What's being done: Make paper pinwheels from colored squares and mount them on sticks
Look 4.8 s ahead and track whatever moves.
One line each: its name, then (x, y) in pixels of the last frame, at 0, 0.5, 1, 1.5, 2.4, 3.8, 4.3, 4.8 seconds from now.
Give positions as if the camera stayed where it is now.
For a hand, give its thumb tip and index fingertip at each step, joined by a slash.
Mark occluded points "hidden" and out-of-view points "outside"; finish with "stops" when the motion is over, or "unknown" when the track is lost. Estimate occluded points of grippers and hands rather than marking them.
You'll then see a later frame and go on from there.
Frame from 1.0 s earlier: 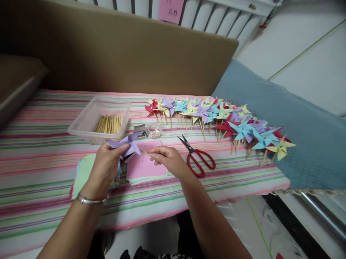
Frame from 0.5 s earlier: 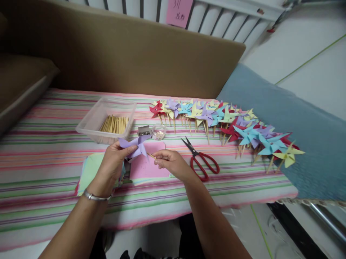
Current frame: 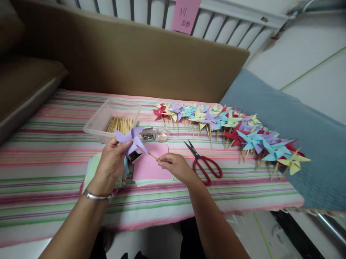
purple paper pinwheel on a wooden stick: (132, 140) (127, 135) (131, 138) (129, 138) (129, 138) (159, 164) (159, 160) (157, 159)
left hand: (133, 141)/(130, 135) (128, 139)/(123, 134) (132, 140)/(129, 136) (133, 139)/(128, 135) (132, 140)/(126, 137) (159, 163)/(159, 162) (156, 159)/(158, 158) (153, 157)/(155, 156)
right hand: (159, 163)/(158, 164) (160, 158)/(155, 161) (156, 165)/(155, 163) (158, 160)/(157, 160) (165, 149)/(166, 152) (170, 148)/(168, 145) (160, 157)/(158, 155) (160, 157)/(159, 155)

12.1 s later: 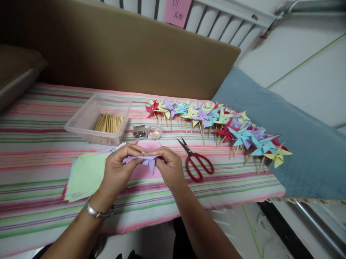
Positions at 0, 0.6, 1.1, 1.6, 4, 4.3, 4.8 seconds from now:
purple paper pinwheel on a wooden stick: (148, 160) (121, 136) (121, 136) (121, 137) (202, 117) stops
left hand: (145, 157)/(145, 158) (118, 138)/(110, 130) (118, 138)/(111, 131) (117, 138)/(111, 132) (135, 189)/(134, 181) (140, 192)/(139, 190) (139, 200)/(139, 197)
right hand: (152, 157)/(147, 156) (151, 160)/(150, 160) (148, 161)/(147, 163) (148, 161)/(147, 163) (208, 139)/(208, 138) (214, 144)/(213, 142) (161, 164)/(156, 160)

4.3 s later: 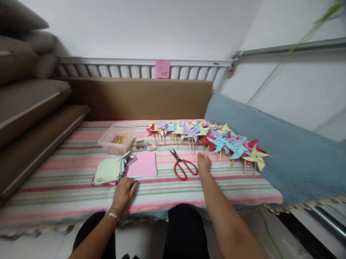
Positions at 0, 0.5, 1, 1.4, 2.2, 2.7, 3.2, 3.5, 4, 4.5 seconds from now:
light green paper square: (108, 170) (108, 170) (108, 170) (110, 169) (110, 168) (98, 162) (131, 182) (134, 182) (136, 188) (138, 187)
left hand: (137, 183)/(137, 183) (136, 187)/(137, 187) (115, 176)/(110, 170) (112, 179)/(108, 173) (109, 176)/(107, 173) (94, 164)/(95, 164) (124, 180)/(121, 181) (128, 181)/(126, 182) (131, 184)/(129, 184) (135, 185)/(136, 184)
right hand: (198, 151)/(198, 151) (151, 163)/(149, 162) (143, 166)/(140, 166) (143, 170)/(140, 169) (144, 172)/(141, 172) (145, 171)/(143, 171) (140, 172)/(138, 176) (148, 163)/(140, 171) (143, 175)/(142, 171) (143, 179)/(144, 177)

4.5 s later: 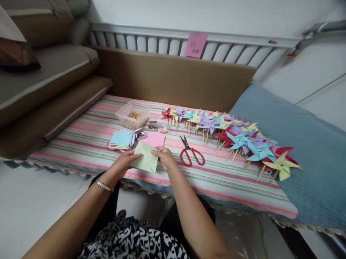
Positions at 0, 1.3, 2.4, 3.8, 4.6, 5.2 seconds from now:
light green paper square: (145, 158) (120, 154) (122, 163) stops
red-handled scissors: (190, 152) (187, 157) (145, 231) (143, 232) (143, 228) (144, 232)
left hand: (143, 155)/(143, 155) (123, 156)/(121, 151) (120, 164)/(123, 160) (122, 168)/(126, 163) (122, 168)/(125, 162) (120, 166)/(124, 160)
right hand: (150, 152)/(152, 151) (186, 162)/(190, 154) (131, 227)/(137, 215) (129, 221)/(133, 217) (129, 221)/(135, 217) (132, 224)/(134, 222)

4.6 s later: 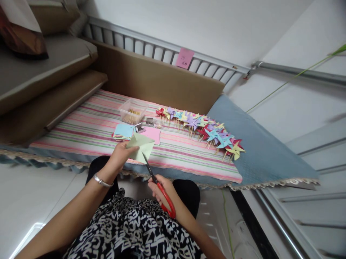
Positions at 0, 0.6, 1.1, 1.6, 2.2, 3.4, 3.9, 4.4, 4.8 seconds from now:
light green paper square: (140, 147) (139, 146) (140, 147) (140, 147) (143, 150) (144, 149) (141, 149) (150, 161) (152, 156)
red-handled scissors: (158, 184) (159, 186) (159, 186) (158, 185) (158, 184) (160, 186) (170, 179) (169, 160) (169, 162)
left hand: (142, 147)/(140, 145) (139, 146)/(138, 144) (140, 146)/(138, 144) (141, 147)/(139, 145) (143, 150)/(142, 147) (144, 149)/(143, 147) (141, 148)/(140, 145) (150, 156)/(150, 153) (155, 157)/(154, 153)
right hand: (147, 182)/(148, 182) (150, 183)/(148, 185) (150, 182)/(148, 185) (149, 181)/(148, 185) (150, 181)/(149, 186) (150, 184)/(150, 186) (162, 178)/(162, 171) (160, 161)/(162, 152) (160, 160)/(165, 154)

